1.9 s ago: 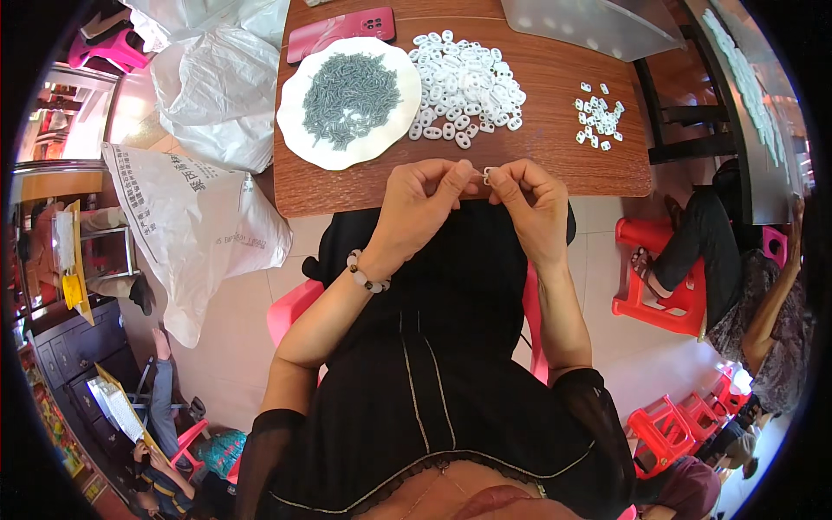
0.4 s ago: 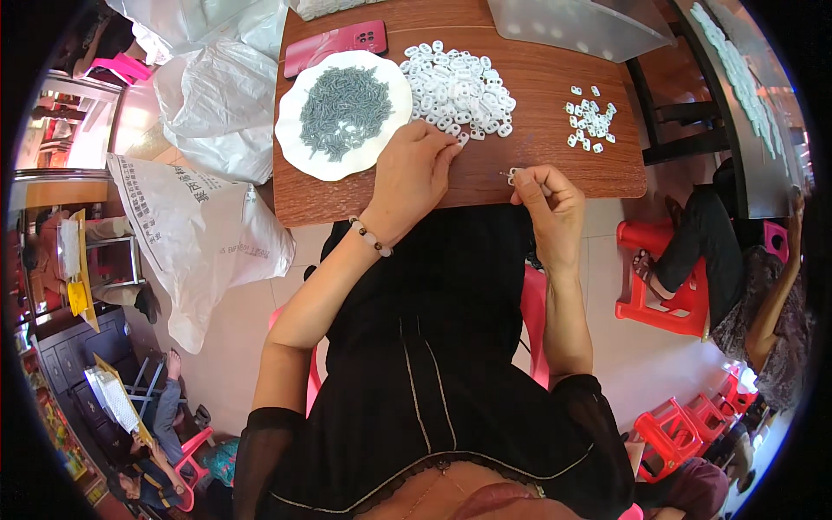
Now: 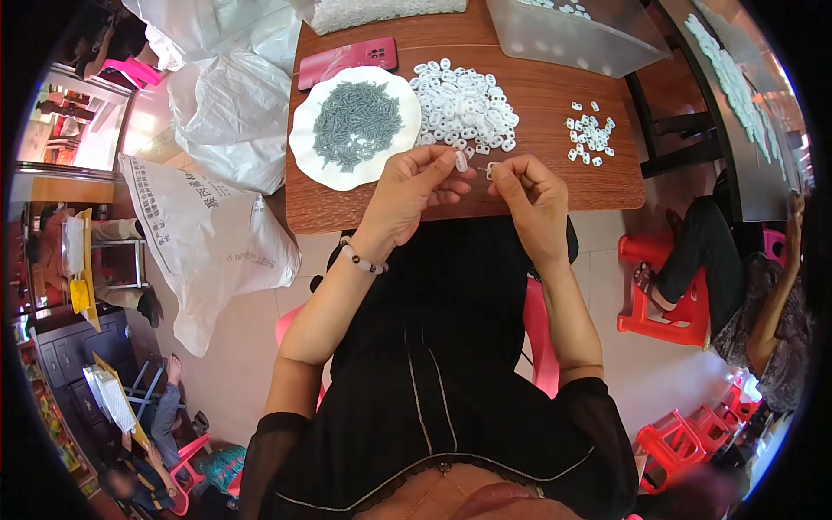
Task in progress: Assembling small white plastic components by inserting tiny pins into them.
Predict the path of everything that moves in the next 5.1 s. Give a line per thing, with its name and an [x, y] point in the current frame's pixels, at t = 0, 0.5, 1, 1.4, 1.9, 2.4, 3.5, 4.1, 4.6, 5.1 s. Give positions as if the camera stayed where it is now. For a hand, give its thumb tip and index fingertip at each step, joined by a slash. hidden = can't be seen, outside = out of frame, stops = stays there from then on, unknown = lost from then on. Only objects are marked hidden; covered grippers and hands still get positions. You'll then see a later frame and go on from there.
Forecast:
small white rectangular plastic insert: [493, 169] [481, 173] [480, 180] [476, 184] hidden hidden [503, 185] hidden hidden [468, 170]
white oval plastic frame: [460, 160] [461, 171] [462, 174] [466, 185] [467, 186] [472, 185] [484, 177] [472, 176] [474, 178] [474, 183]
left hand: [450, 152]/[462, 159] [451, 162]/[463, 169] [455, 166]/[462, 171] [465, 179]/[469, 181] [463, 180]/[469, 183] [467, 180]/[473, 181] [480, 177]/[486, 171] [471, 176]/[474, 173] [470, 179]/[474, 176] [473, 184]/[475, 180]
right hand: [498, 170]/[495, 179] [485, 172]/[487, 180] [484, 176]/[489, 183] [481, 181]/[486, 190] [482, 183]/[485, 191] [486, 182]/[490, 190] [510, 180]/[509, 192] [489, 179]/[499, 183] [488, 186]/[490, 182] [491, 189]/[495, 190]

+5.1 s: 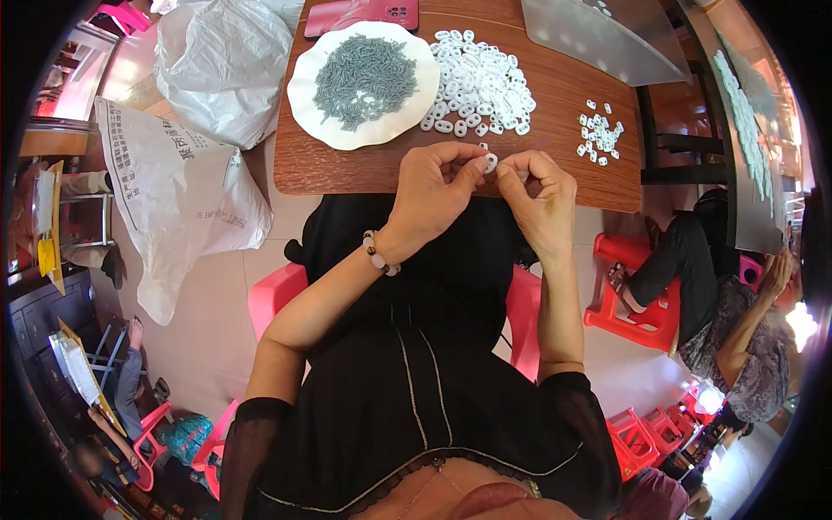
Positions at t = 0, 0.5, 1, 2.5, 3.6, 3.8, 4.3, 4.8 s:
small white rectangular plastic insert: [484, 146] [484, 146] [484, 146] [484, 146] [492, 174] [493, 186] [499, 183] [505, 181]
tiny grey metal pin: hidden hidden hidden [463, 195] [484, 177] [489, 182] stops
left hand: [486, 163]/[487, 159] [484, 163]/[485, 161] [487, 167]/[490, 164] [458, 195]/[461, 201] [474, 176]/[474, 182] [481, 180]/[481, 184] stops
right hand: [503, 171]/[507, 173] [505, 172]/[508, 171] [498, 168]/[502, 167] [480, 196]/[483, 187] [498, 175]/[495, 171] [497, 184]/[492, 180] [513, 181]/[507, 175] [510, 185]/[501, 182]

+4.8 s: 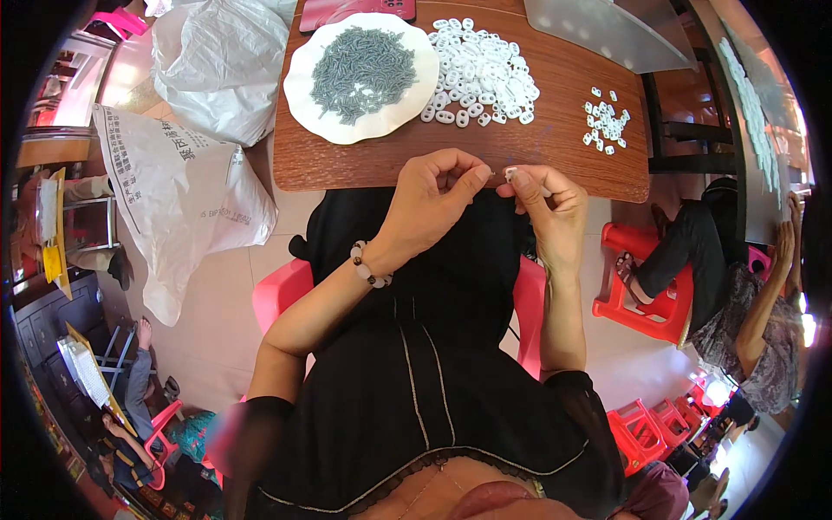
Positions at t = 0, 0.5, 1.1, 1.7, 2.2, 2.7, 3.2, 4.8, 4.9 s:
small white rectangular plastic insert: [510, 172] [513, 167] [506, 169] [499, 171] [495, 174] [493, 172] [506, 167] [520, 155] [520, 154]
left hand: [485, 172]/[484, 180] [489, 170]/[489, 176] [489, 171]/[489, 177] [486, 173]/[485, 178] [484, 176]/[482, 179] [482, 172]/[481, 177] [463, 161]/[475, 155] [497, 147]/[500, 139] [495, 149]/[498, 141]
right hand: [515, 176]/[506, 173] [522, 172]/[514, 171] [515, 175]/[511, 177] [506, 175]/[504, 178] [500, 181]/[497, 184] [499, 177]/[498, 181] [511, 170]/[508, 176] [529, 159]/[536, 162] [530, 158]/[536, 159]

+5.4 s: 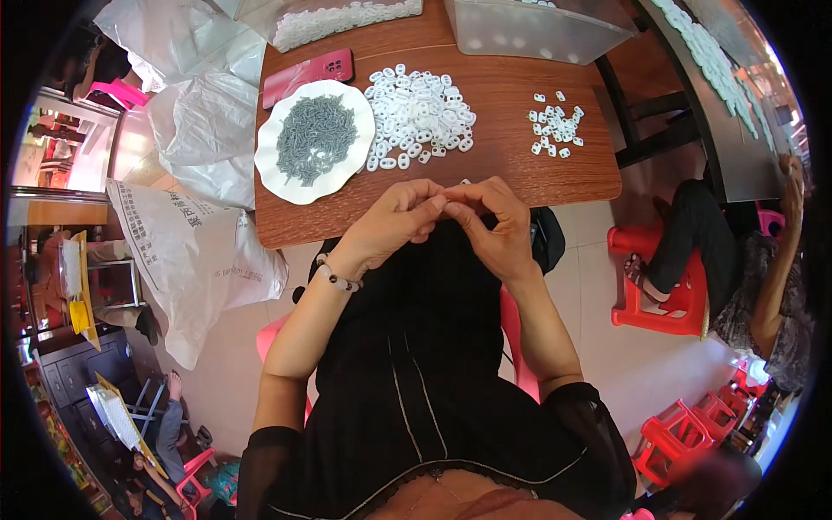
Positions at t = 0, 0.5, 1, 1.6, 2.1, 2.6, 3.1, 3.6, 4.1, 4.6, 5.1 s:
small white rectangular plastic insert: [465, 182] [465, 182] [465, 182] [468, 185] [465, 184] [459, 209] [458, 211] [454, 213] [458, 209] stops
tiny grey metal pin: hidden [448, 204] [425, 222] [431, 229] [430, 215] [449, 213] stops
left hand: [447, 199]/[450, 210] [441, 205]/[447, 215] [413, 221]/[420, 224] [424, 231]/[426, 232] [425, 217]/[427, 218] [441, 215]/[443, 218] [447, 215]/[448, 218] [444, 218]/[442, 222] [446, 213]/[449, 218] [426, 207]/[439, 199] [431, 213]/[443, 203]
right hand: [454, 206]/[456, 194] [455, 209]/[459, 208] [454, 211]/[454, 203] [477, 185]/[482, 181] [473, 188]/[481, 190] [466, 210]/[463, 215] [464, 214]/[465, 219] [459, 216]/[462, 222] [465, 209]/[463, 217] stops

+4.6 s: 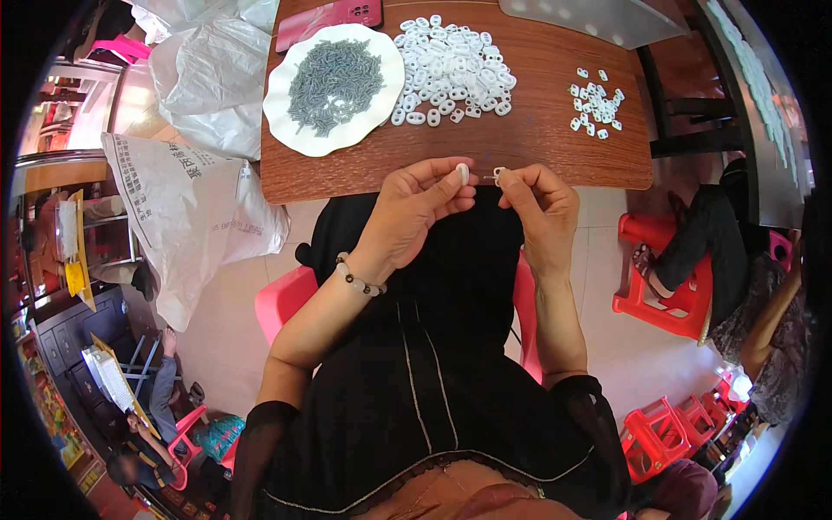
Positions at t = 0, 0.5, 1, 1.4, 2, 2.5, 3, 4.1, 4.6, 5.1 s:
small white rectangular plastic insert: [499, 174] [495, 178] [493, 178] [497, 179] [494, 179] [490, 181] [486, 183] [482, 195] [507, 177] [514, 176]
white oval plastic frame: [462, 173] [470, 176] [471, 179] [469, 179] [471, 179] [472, 180] [472, 180] [476, 184] [505, 166] [502, 162]
left hand: [457, 171]/[469, 163] [462, 178]/[474, 168] [464, 181]/[474, 170] [462, 180]/[474, 171] [467, 183]/[474, 171] [465, 183]/[475, 174] [468, 184]/[475, 172] [468, 184]/[478, 177] [497, 161]/[510, 160] [497, 157]/[507, 159]

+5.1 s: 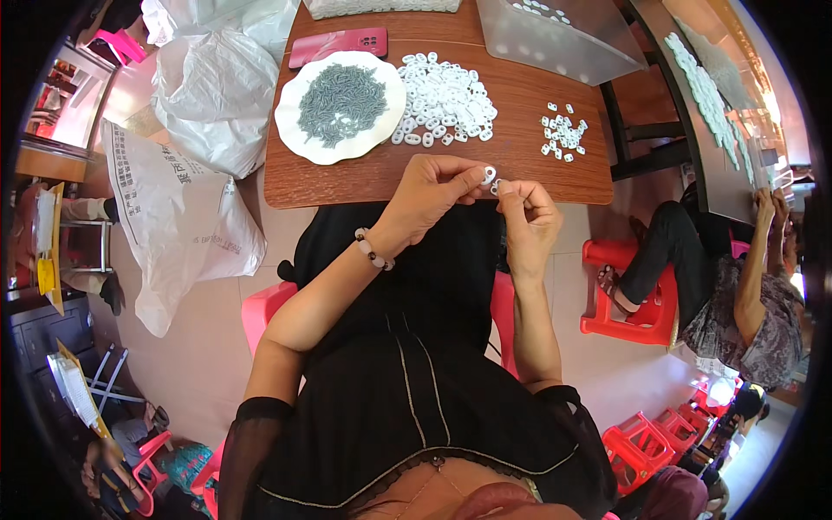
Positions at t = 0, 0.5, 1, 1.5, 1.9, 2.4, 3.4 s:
small white rectangular plastic insert: [497, 187] [482, 182] [469, 175] stops
white oval plastic frame: [487, 175] [470, 176] [459, 174] [459, 175] [459, 177] [462, 166] [462, 173]
left hand: [484, 170]/[491, 174] [466, 172]/[474, 174] [454, 171]/[461, 168] [455, 174]/[460, 173] [455, 175]/[460, 173] [457, 165]/[458, 156] [456, 166]/[464, 169]
right hand: [504, 185]/[502, 196] [489, 180]/[488, 191] [477, 173]/[482, 172] [468, 186]/[471, 182] [468, 186]/[470, 186] [483, 178]/[483, 172] [478, 176]/[471, 162]

